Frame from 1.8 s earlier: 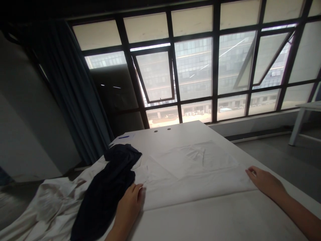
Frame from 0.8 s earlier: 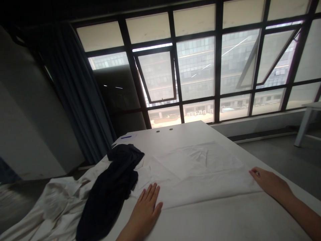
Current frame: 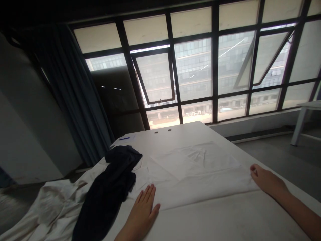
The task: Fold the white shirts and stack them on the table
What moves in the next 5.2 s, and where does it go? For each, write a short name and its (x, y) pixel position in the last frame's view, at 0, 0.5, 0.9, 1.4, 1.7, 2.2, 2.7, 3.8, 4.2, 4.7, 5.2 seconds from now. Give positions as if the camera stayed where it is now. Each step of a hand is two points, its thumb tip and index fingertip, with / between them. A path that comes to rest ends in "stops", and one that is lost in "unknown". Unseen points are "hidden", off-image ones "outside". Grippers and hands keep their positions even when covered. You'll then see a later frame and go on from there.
white shirt: (195, 175) (195, 174) (191, 168) (189, 166) stops
left hand: (158, 206)/(157, 188) (164, 211)/(174, 202) (171, 200)/(174, 189) (176, 187)/(173, 174) (176, 187)/(173, 174) (176, 187)/(172, 174) (175, 186)/(172, 174) (175, 186)/(172, 174) (176, 187)/(172, 174) (173, 188)/(170, 175) (166, 190)/(158, 177)
right hand: (251, 172)/(252, 173) (229, 183)/(225, 172) (221, 176)/(218, 166) (214, 168)/(217, 160) (179, 188)/(179, 173) (199, 177)/(197, 165) (216, 165)/(215, 156) (236, 156)/(237, 158) (208, 175)/(204, 165) (222, 166)/(221, 158) (222, 163)/(218, 158)

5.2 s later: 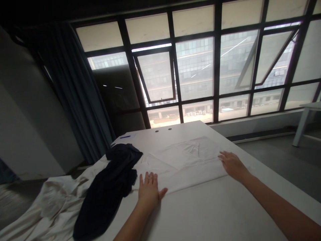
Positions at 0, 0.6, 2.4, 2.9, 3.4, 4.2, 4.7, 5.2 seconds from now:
white shirt: (190, 164) (192, 164) (198, 179) (194, 187) (191, 187) (196, 179) (201, 175) (202, 173)
left hand: (166, 188)/(158, 175) (189, 202)/(193, 185) (188, 192)/(186, 188) (175, 189)/(168, 177) (176, 197)/(169, 179) (176, 194)/(172, 177) (198, 215)/(194, 184) (185, 209)/(192, 198)
right hand: (222, 162)/(218, 157) (207, 177)/(204, 165) (206, 174)/(208, 171) (196, 193)/(192, 186) (201, 184)/(196, 168) (211, 172)/(212, 164) (197, 178)/(197, 169) (196, 217)/(188, 187)

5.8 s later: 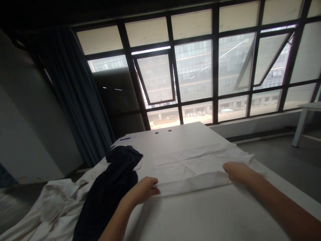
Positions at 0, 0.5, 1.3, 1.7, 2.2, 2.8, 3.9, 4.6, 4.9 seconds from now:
left hand: (159, 192)/(155, 192) (156, 180)/(155, 183) (148, 175)/(148, 177) (146, 176)/(147, 177) (146, 176)/(145, 180) (151, 183)/(149, 184) (165, 178)/(165, 175) (174, 188)/(170, 176) (168, 185)/(165, 176)
right hand: (233, 176)/(228, 175) (259, 174)/(258, 172) (232, 161)/(233, 161) (233, 161)/(234, 161) (233, 158)/(234, 160) (244, 164)/(243, 164) (213, 167)/(215, 170) stops

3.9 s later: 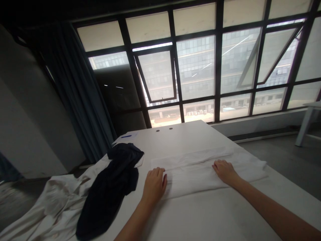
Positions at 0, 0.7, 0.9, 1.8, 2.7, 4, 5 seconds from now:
left hand: (166, 175)/(166, 172) (175, 185)/(171, 173) (169, 183)/(166, 174) (147, 177)/(147, 177) (177, 189)/(171, 175) (148, 198)/(147, 205) (189, 188)/(189, 175)

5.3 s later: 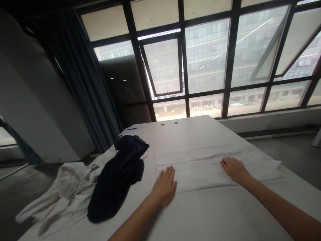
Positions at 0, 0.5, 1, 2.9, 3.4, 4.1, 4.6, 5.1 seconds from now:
left hand: (177, 182)/(176, 170) (157, 186)/(160, 174) unknown
right hand: (221, 162)/(224, 165) (222, 162)/(224, 164) (181, 183)/(178, 171) (267, 163)/(271, 165) (245, 173)/(244, 163) (244, 171)/(245, 162) (259, 162)/(260, 161) (260, 161)/(263, 167)

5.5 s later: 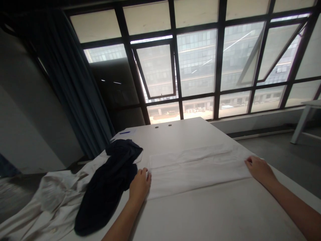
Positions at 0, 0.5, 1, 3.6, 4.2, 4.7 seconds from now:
white shirt: (201, 167) (200, 167) (202, 167) (196, 185) (195, 186) (196, 187)
left hand: (148, 174)/(147, 171) (179, 190)/(179, 176) (155, 187)/(147, 174) (169, 199)/(163, 192) (194, 209)/(189, 184) (176, 191)/(170, 176)
right hand: (246, 160)/(248, 163) (223, 173)/(218, 163) (234, 173)/(231, 162) unknown

